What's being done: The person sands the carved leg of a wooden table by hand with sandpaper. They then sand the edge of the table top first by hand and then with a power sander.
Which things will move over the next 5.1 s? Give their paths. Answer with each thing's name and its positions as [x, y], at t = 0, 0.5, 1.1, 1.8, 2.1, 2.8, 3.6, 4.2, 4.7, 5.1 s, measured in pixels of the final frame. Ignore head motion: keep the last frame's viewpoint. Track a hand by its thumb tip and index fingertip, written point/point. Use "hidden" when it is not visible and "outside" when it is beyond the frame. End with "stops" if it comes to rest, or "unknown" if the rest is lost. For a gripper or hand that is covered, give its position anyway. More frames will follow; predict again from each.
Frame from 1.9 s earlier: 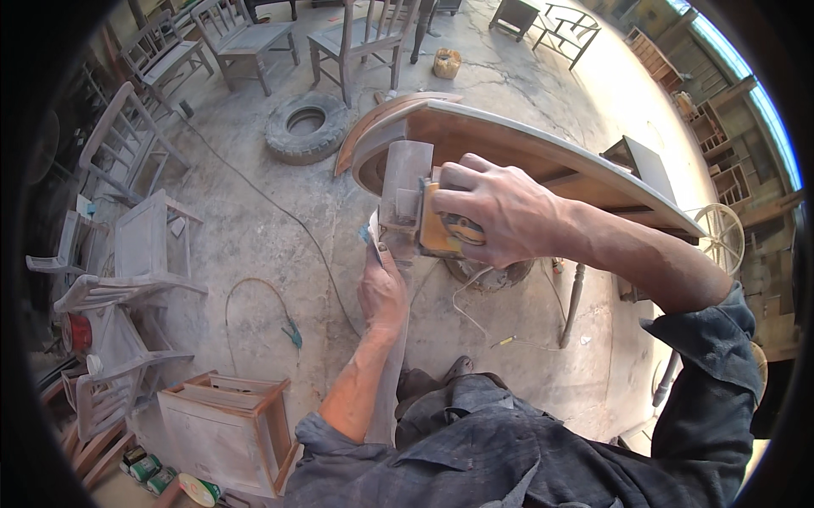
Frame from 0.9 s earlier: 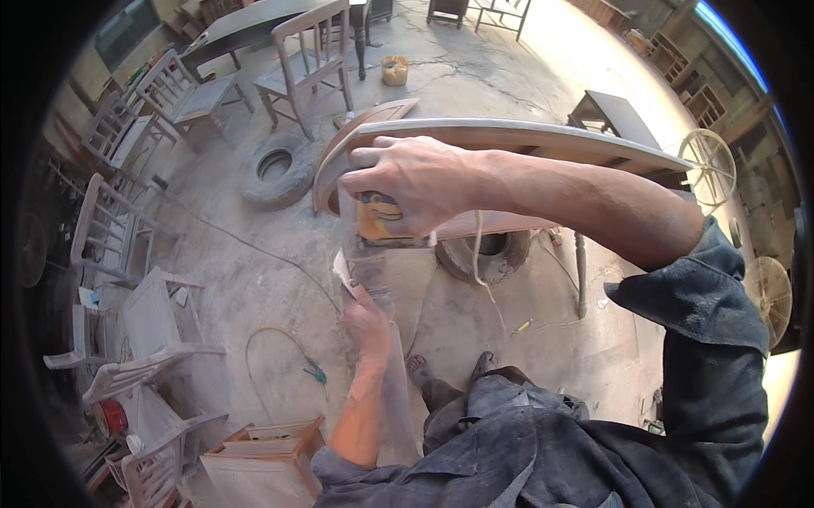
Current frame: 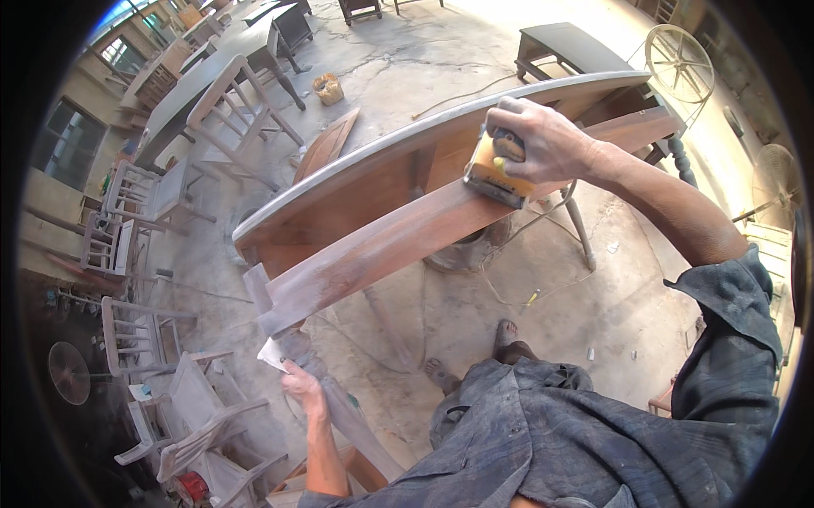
yellow power sander: [499, 170] [334, 242] [430, 192] [380, 272] [344, 293] [348, 298] [284, 336] [334, 293] [422, 207] [579, 143]
folded piece of sandpaper: [272, 354] [277, 347] [273, 348] [282, 344] [290, 336] [292, 339] [291, 335] [292, 336] [255, 343] [341, 190]
left hand: [283, 360]/[297, 370] [290, 354]/[304, 364] [287, 357]/[299, 365] [296, 353]/[310, 359] [302, 346]/[310, 345] [304, 347]/[309, 344] [303, 347]/[315, 345] [306, 349]/[314, 354] [272, 351]/[261, 350] [341, 206]/[339, 215]
right hand: [506, 156]/[495, 128] [334, 232]/[334, 200] [423, 161]/[433, 133] [397, 273]/[375, 250] [369, 297]/[335, 281] [378, 301]/[342, 292] [292, 334]/[266, 321] [338, 295]/[321, 269] [422, 203]/[426, 177] [580, 117]/[588, 104]

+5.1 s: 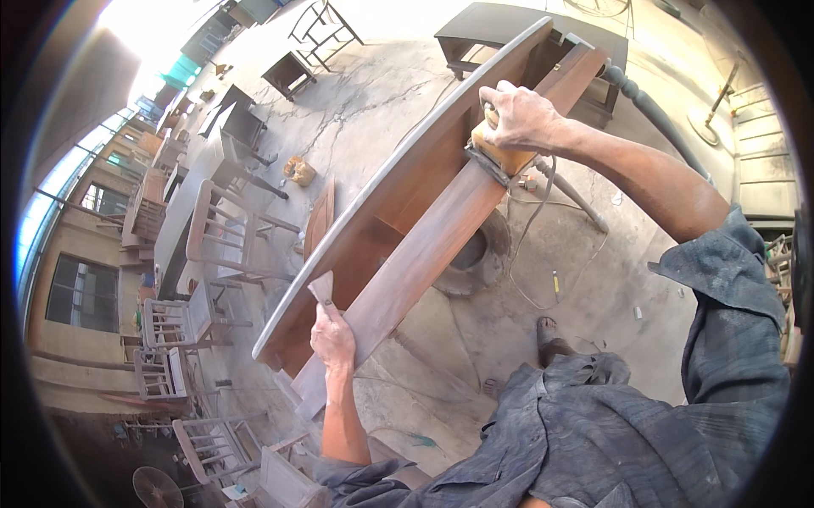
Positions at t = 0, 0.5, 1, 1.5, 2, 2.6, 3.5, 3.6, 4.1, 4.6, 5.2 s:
yellow power sander: [499, 150] [423, 234] [523, 123] [462, 206] [403, 259] [413, 253] [351, 319] [385, 278] [469, 182] [533, 112] [520, 128]
folded piece of sandpaper: [322, 288] [332, 289] [329, 291] [327, 292] [330, 287] [331, 283] [308, 309] [309, 307] [305, 313] [297, 329] [297, 325]
left hand: [325, 304]/[330, 307] [337, 298]/[337, 305] [335, 300]/[336, 309] [334, 300]/[335, 308] [338, 295]/[337, 303] [342, 290]/[344, 299] [314, 323]/[317, 325] [315, 318]/[319, 323] [308, 322]/[309, 329] [301, 337]/[303, 345] [301, 339]/[309, 347]
right hand: [485, 125]/[490, 105] [397, 203]/[398, 174] [502, 96]/[507, 70] [451, 177]/[457, 153] [403, 247]/[407, 221] [406, 233]/[409, 203] [350, 311]/[347, 286] [371, 266]/[374, 236] [380, 275]/[374, 249] [518, 90]/[525, 74] [515, 108]/[505, 89]

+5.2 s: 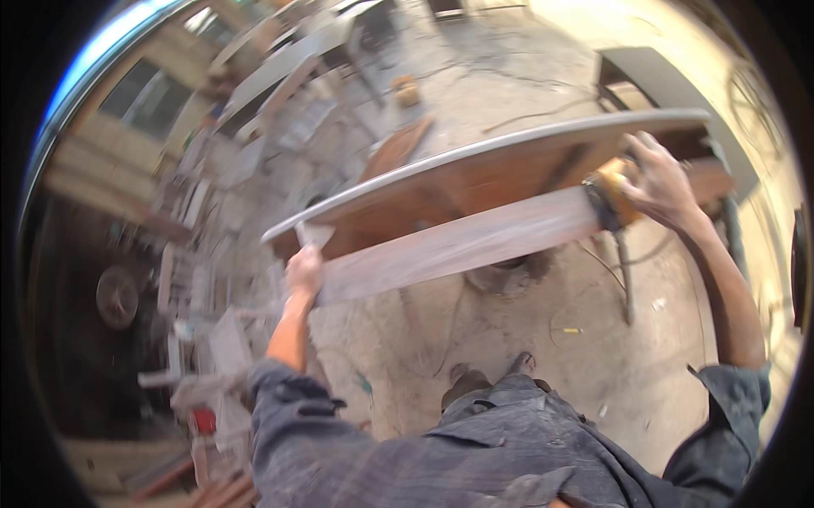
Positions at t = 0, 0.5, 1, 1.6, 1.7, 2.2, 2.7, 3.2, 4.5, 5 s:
yellow power sander: [614, 194] [599, 184] [659, 200] [666, 180] [646, 185] [671, 184] [645, 180] [659, 196] hidden [636, 213]
folded piece of sandpaper: [313, 235] [303, 248] [301, 246] [297, 250] [298, 247] [299, 246] [302, 245] [300, 246] [308, 238] [333, 217]
left hand: [309, 249]/[313, 260] [307, 255]/[309, 264] [298, 251]/[298, 264] [297, 256]/[294, 263] [298, 253]/[295, 262] [296, 251]/[297, 261] [298, 252]/[301, 263] [296, 252]/[297, 264] [312, 242]/[310, 250] [335, 231]/[333, 239]
right hand: [622, 173]/[625, 149] [608, 164]/[614, 140] [664, 184]/[672, 169] [671, 160]/[678, 150] [651, 163]/[658, 150] [676, 160]/[681, 147] [648, 157]/[656, 143] [663, 173]/[674, 161] [444, 257]/[452, 233] [638, 189]/[651, 172]

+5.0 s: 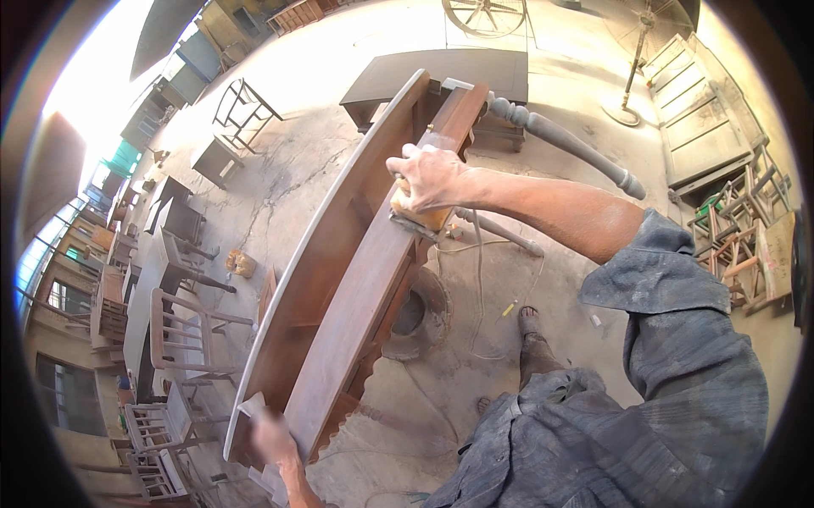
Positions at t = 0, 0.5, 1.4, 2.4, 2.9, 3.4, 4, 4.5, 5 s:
yellow power sander: [415, 210] [465, 111] [488, 97] [466, 87] [461, 85] [436, 107] [442, 109] [446, 110] [448, 131]
folded piece of sandpaper: [253, 406] [344, 233] [344, 242] [341, 244] [341, 243] [344, 239] stops
left hand: [261, 415]/[269, 421] [343, 238]/[346, 254] [347, 241]/[350, 261] [343, 243]/[347, 264] [343, 241]/[347, 261] [349, 239]/[352, 258] stops
right hand: [397, 195]/[399, 171] [453, 95]/[450, 84] [478, 78]/[477, 70] [453, 72]/[453, 62] [443, 71]/[446, 60] [422, 91]/[420, 75] [427, 95]/[430, 78] [433, 94]/[436, 78] [448, 120]/[442, 104]

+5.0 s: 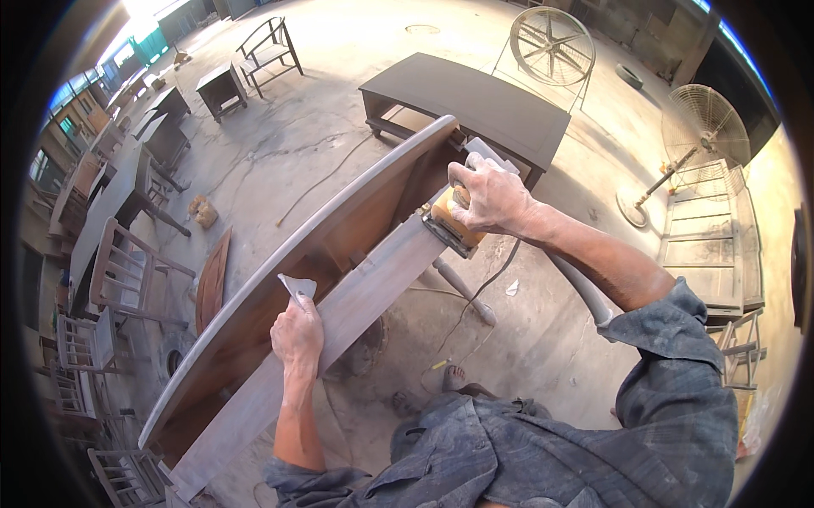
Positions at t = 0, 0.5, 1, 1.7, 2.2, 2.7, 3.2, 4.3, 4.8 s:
yellow power sander: [453, 218] [443, 228] [437, 231] [509, 180] [489, 195] [492, 164] [471, 184] [472, 201] [514, 177]
right hand: [459, 205]/[463, 180] [448, 211]/[452, 189] [442, 218]/[445, 194] [507, 154]/[517, 138] [489, 177]/[496, 153] [489, 136]/[499, 118] [468, 164]/[472, 142] [465, 183]/[473, 160] [504, 156]/[510, 141]

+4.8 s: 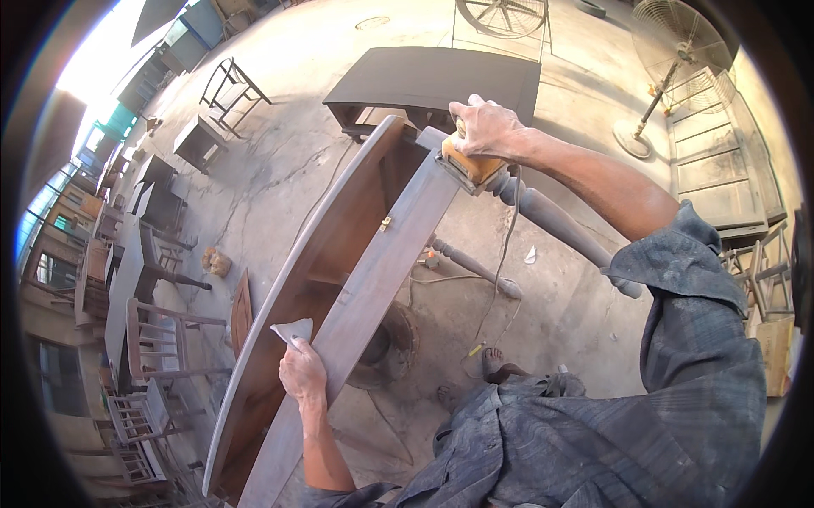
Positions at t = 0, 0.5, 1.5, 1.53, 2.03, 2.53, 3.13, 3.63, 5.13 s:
yellow power sander: [471, 159] [420, 218] [468, 229] [467, 229] [466, 167] [481, 154] [407, 195] [453, 134] [396, 191]
folded piece of sandpaper: [293, 331] [286, 333] [276, 327] [282, 336] [273, 374] [277, 367] [278, 359] [281, 349] [276, 357]
long hinged wooden table flap: [350, 317] [350, 317] [350, 317] [350, 317] [341, 313] [339, 303] [326, 303] [339, 296] [320, 331]
left hand: [296, 338]/[300, 349] [286, 340]/[290, 354] [284, 349]/[269, 329] [289, 353]/[275, 329] [332, 388]/[297, 357] [316, 387]/[291, 353] [300, 380]/[293, 346] [302, 369]/[293, 340] [301, 373]/[295, 350]
right hand: [452, 142]/[456, 122] [418, 205]/[419, 180] [474, 232]/[485, 211] [476, 233]/[486, 213] [455, 141]/[456, 120] [493, 145]/[498, 130] [413, 196]/[414, 168] [454, 111]/[459, 97] [395, 177]/[396, 149]

